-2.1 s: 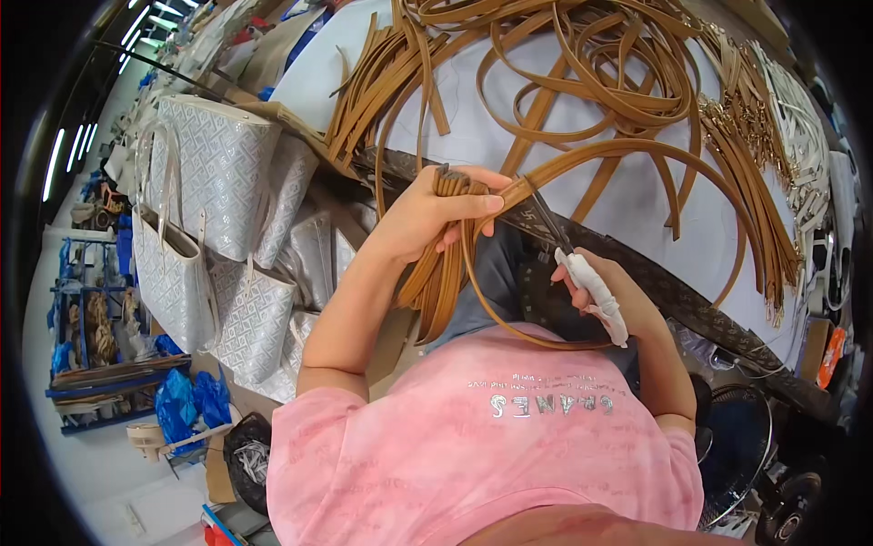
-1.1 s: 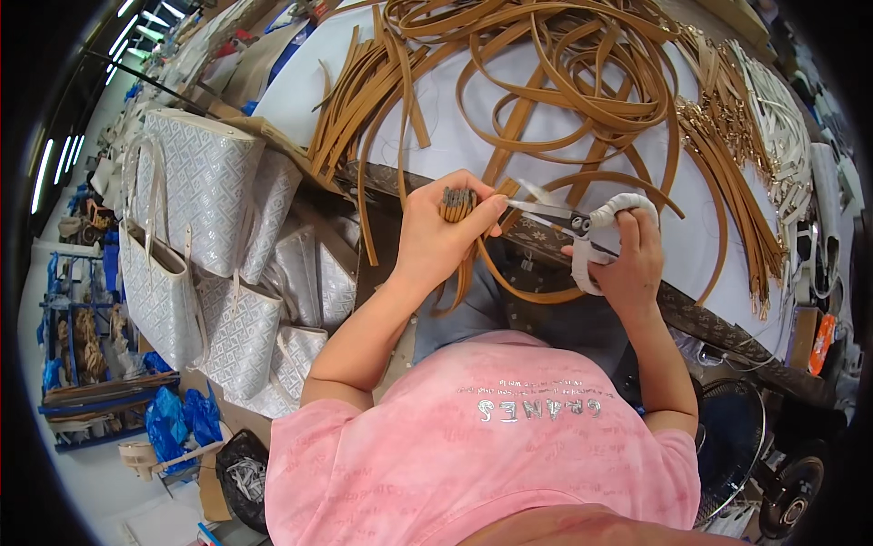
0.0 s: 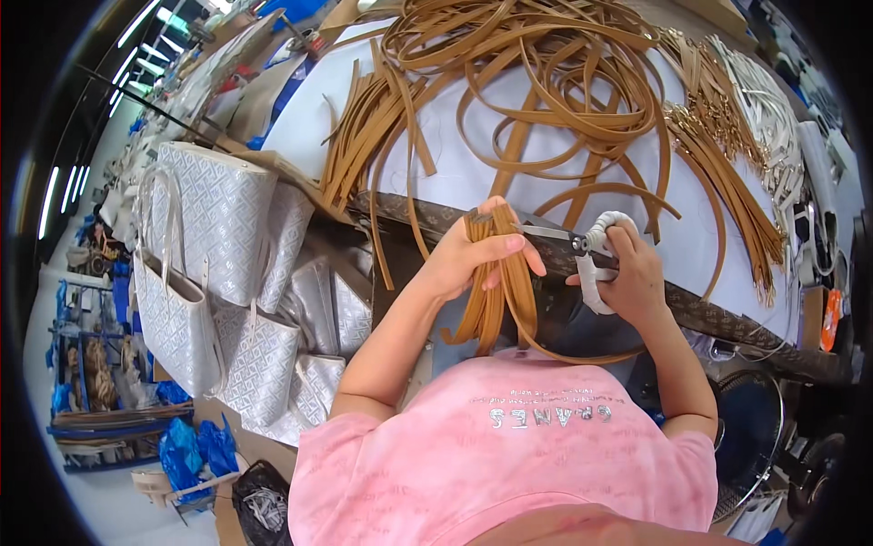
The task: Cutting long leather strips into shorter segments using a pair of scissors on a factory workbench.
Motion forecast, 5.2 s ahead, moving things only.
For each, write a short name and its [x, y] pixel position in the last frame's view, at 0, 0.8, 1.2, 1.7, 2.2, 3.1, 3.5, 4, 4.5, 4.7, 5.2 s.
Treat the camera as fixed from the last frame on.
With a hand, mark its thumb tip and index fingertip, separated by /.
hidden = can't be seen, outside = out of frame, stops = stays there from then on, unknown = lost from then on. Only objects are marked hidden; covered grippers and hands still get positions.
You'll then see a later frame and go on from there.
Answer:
scissors with white-wrapped handles: [582, 246] [586, 245] [670, 242] [676, 280] [664, 274] [648, 267] [637, 265] [571, 293] [491, 278] stops
thick bundle of short tan leather strips: [491, 270] [490, 270] [307, 121] [373, 98] [348, 133] stops
tan leather strip: hidden hidden hidden hidden hidden hidden [436, 86] [463, 220] [416, 259] stops
left hand: [518, 232]/[514, 221] [515, 236]/[513, 219] [335, 23]/[334, 31] [443, 38]/[437, 29] [559, 169]/[579, 146] [393, 94]/[377, 88] [468, 65]/[463, 64] [467, 227]/[486, 231] [412, 268]/[433, 282] stops
right hand: [577, 273]/[608, 239] [577, 274]/[599, 253] [655, 249]/[646, 242] [665, 291]/[653, 283] [648, 287]/[635, 271] [630, 275]/[622, 267] [626, 267]/[616, 263] [566, 313]/[556, 305] [503, 292]/[497, 294] [504, 286]/[504, 292] [507, 291]/[511, 294]

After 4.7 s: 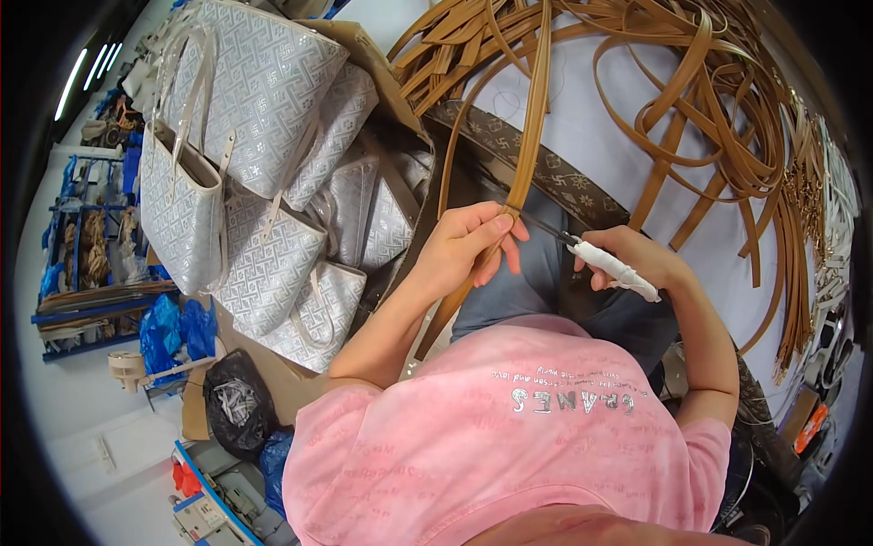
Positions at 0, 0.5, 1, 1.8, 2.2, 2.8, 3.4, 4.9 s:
scissors with white-wrapped handles: [580, 248] [583, 253] [592, 279] [614, 216] [590, 185] [584, 183] [616, 147] [740, 272]
tan leather strip: [514, 205] [517, 211] [466, 96] [474, 211] [456, 209] [457, 176] hidden hidden
tan leather strip: hidden hidden [547, 28] [494, 190] [472, 187] [435, 230] [394, 59] hidden
left hand: [506, 217]/[520, 238] [507, 214]/[520, 241] [537, 29]/[513, 24] [527, 143]/[542, 139] [501, 149]/[525, 148] [502, 145]/[522, 147] outside outside
right hand: [589, 266]/[584, 270] [590, 272]/[591, 276] [586, 302]/[583, 300] [625, 255]/[599, 240] [601, 215]/[593, 219] [595, 216]/[590, 210] [627, 152]/[626, 148] [740, 284]/[699, 256]

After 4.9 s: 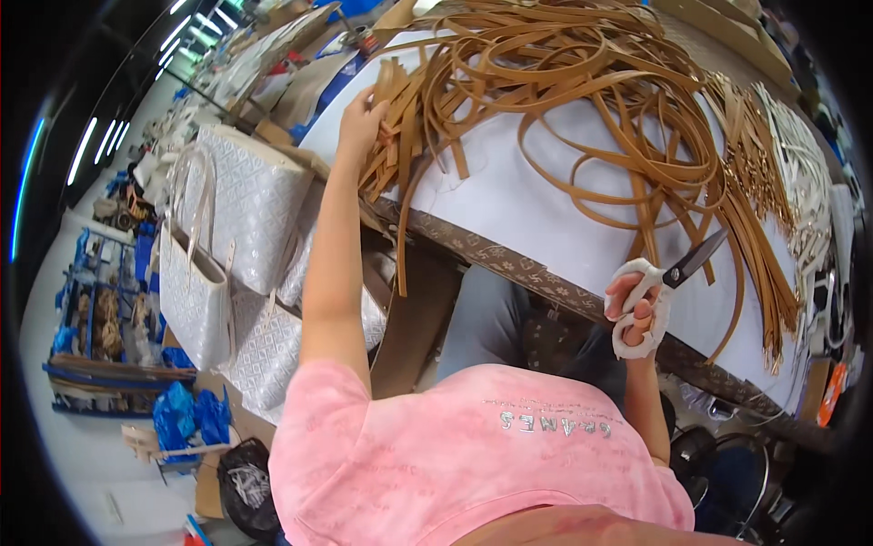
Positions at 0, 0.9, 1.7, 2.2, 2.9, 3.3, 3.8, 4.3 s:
scissors with white-wrapped handles: [662, 283] [659, 285] [538, 335] [549, 329] [648, 308] [799, 269] [733, 301] [590, 275]
tan leather strip: [406, 212] [480, 230] [456, 309] [423, 325] [620, 263] hidden hidden hidden
long tan leather strip: hidden hidden hidden hidden [551, 202] [573, 169] [637, 223] [535, 319]
left hand: [387, 101]/[387, 92] [526, 166]/[521, 161] [473, 296]/[486, 309] [462, 273]/[480, 295] [445, 172]/[484, 172] [573, 185]/[577, 186] [601, 238]/[580, 246] [477, 372]/[501, 352]
right hand: [658, 294]/[620, 284] [648, 295]/[630, 283] [536, 358]/[535, 353] [545, 353]/[546, 352] [624, 324]/[626, 306] [786, 282]/[809, 286] [724, 313]/[708, 291] [547, 293]/[568, 281]

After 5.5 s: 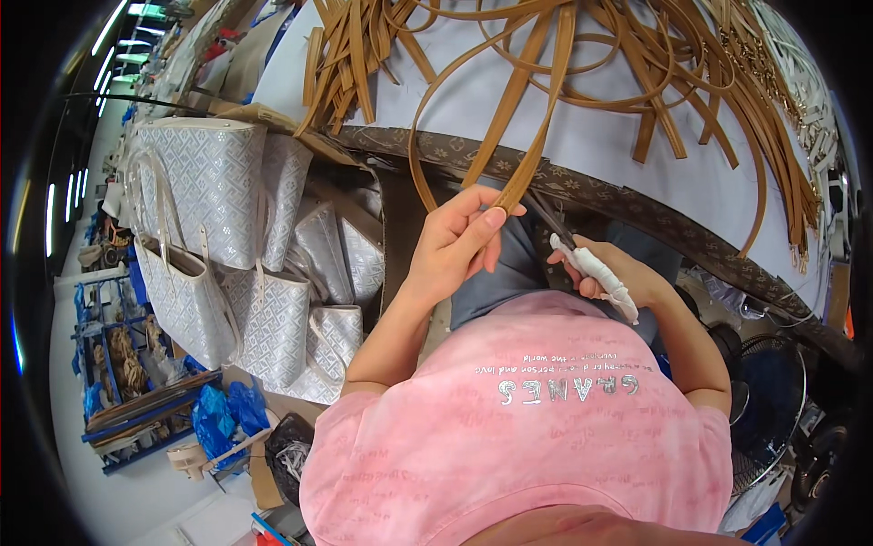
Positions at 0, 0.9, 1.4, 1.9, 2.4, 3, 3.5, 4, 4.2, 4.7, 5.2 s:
scissors with white-wrapped handles: [573, 251] [577, 250] [574, 264] [552, 271] [520, 310] [521, 327] [580, 280] [625, 239] [590, 235] [634, 206] [596, 220]
long tan leather strip: [507, 201] [512, 205] [442, 225] hidden hidden hidden hidden hidden hidden hidden hidden
long tan leather strip: hidden hidden hidden [412, 191] [461, 238] [471, 261] [580, 139] hidden hidden hidden hidden
small bundle of tan leather strips: hidden hidden hidden hidden hidden hidden hidden [496, 203] [465, 236] [459, 243] [426, 240]
left hand: [497, 206]/[517, 213] [500, 212]/[520, 221] [439, 225]/[441, 215] [400, 271]/[411, 244] [420, 326]/[421, 297] [430, 336]/[431, 312] [513, 75]/[500, 63] [548, 130]/[546, 124] [511, 179]/[514, 163] [512, 214]/[523, 202] [463, 196]/[474, 190]
right hand: [570, 283]/[558, 264] [570, 281]/[577, 271] [569, 279]/[570, 283] [542, 291]/[541, 276] [524, 337]/[516, 330] [523, 354]/[522, 352] [579, 313]/[577, 303] [618, 254]/[605, 251] [586, 253]/[572, 250] [574, 250]/[562, 210] [584, 231]/[574, 216]

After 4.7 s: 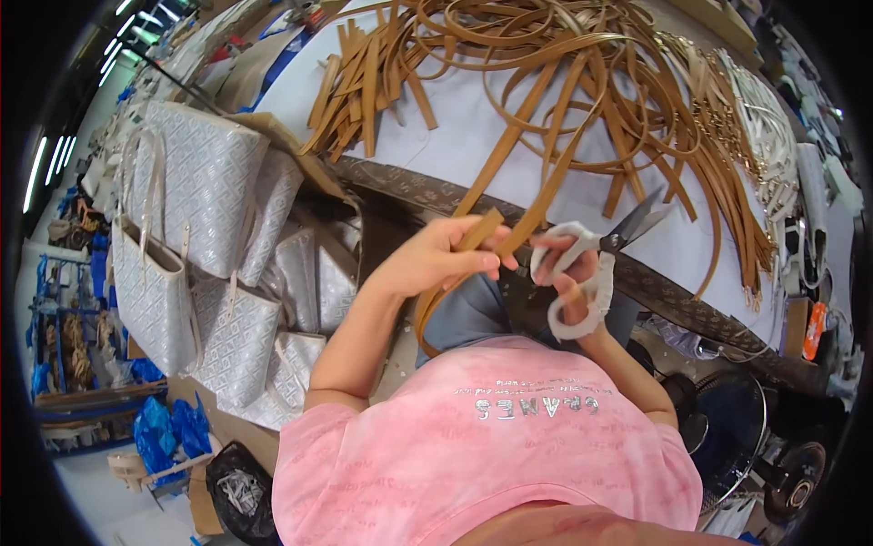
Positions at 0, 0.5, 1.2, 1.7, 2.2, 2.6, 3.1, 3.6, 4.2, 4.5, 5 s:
scissors with white-wrapped handles: [603, 248] [566, 265] [527, 296] [527, 292] [533, 290] [552, 312] [567, 266] [516, 281] [530, 304] [560, 305] [529, 273]
small bundle of tan leather strips: [447, 273] [416, 268] [414, 295] [415, 300] [425, 289] [540, 159] [448, 266] [403, 297] [470, 121] [473, 130] [408, 299]
left hand: [499, 250]/[507, 242] [457, 231]/[464, 228] [457, 244]/[459, 244] [465, 249]/[464, 252] [466, 240]/[460, 248] [612, 115]/[589, 98] [497, 211]/[504, 221] [448, 244]/[453, 255] [542, 64]/[518, 60] [526, 81]/[520, 82] [455, 252]/[468, 248]
right hand: [550, 284]/[540, 252] [555, 273]/[546, 261] [528, 323]/[517, 307] [526, 322]/[522, 312] [530, 306]/[531, 308] [544, 329]/[539, 325] [569, 275]/[554, 278] [514, 300]/[517, 301] [530, 318]/[528, 319] [553, 323]/[549, 321] [528, 299]/[518, 291]

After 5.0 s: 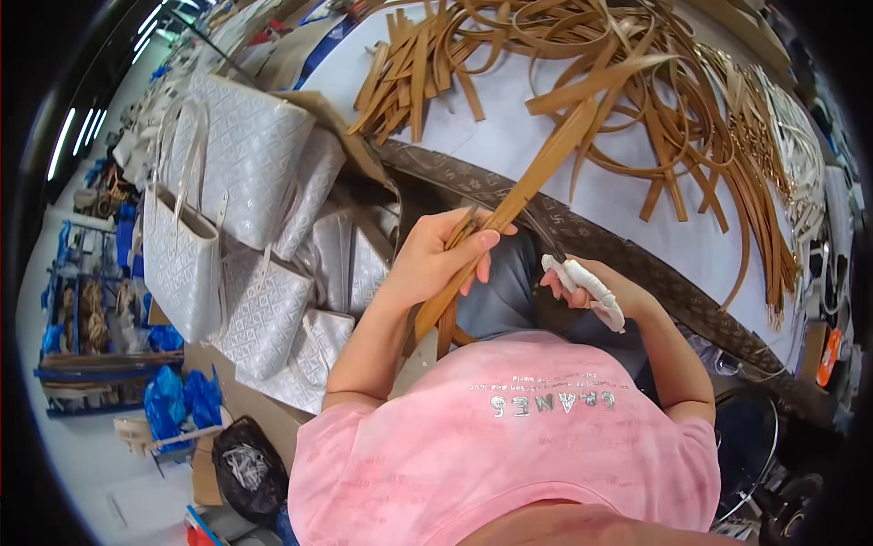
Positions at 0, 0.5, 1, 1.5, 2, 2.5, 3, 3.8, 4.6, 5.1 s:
scissors with white-wrapped handles: [565, 268] [568, 291] [574, 295] [577, 292] [563, 318] [588, 299] [562, 270] [563, 273] [615, 285] [593, 272]
small bundle of tan leather strips: [447, 280] [463, 283] [473, 287] [484, 283] [535, 163] [463, 214] [442, 262] [456, 269] [510, 133] [483, 236]
left hand: [498, 237]/[510, 236] [524, 249]/[523, 259] [535, 254]/[534, 263] [543, 245]/[540, 253] [597, 108]/[571, 106] [512, 146]/[510, 143] [487, 219]/[490, 213] [510, 230]/[506, 225] [594, 71]/[584, 69] [567, 213]/[557, 215]
right hand: [562, 293]/[552, 285] [563, 323]/[562, 311] [569, 319]/[568, 315] [570, 322]/[578, 316] [565, 333]/[571, 318] [579, 325]/[579, 304] [558, 292]/[545, 283] [559, 293]/[562, 296] [611, 286]/[597, 298] [586, 278]/[577, 286]

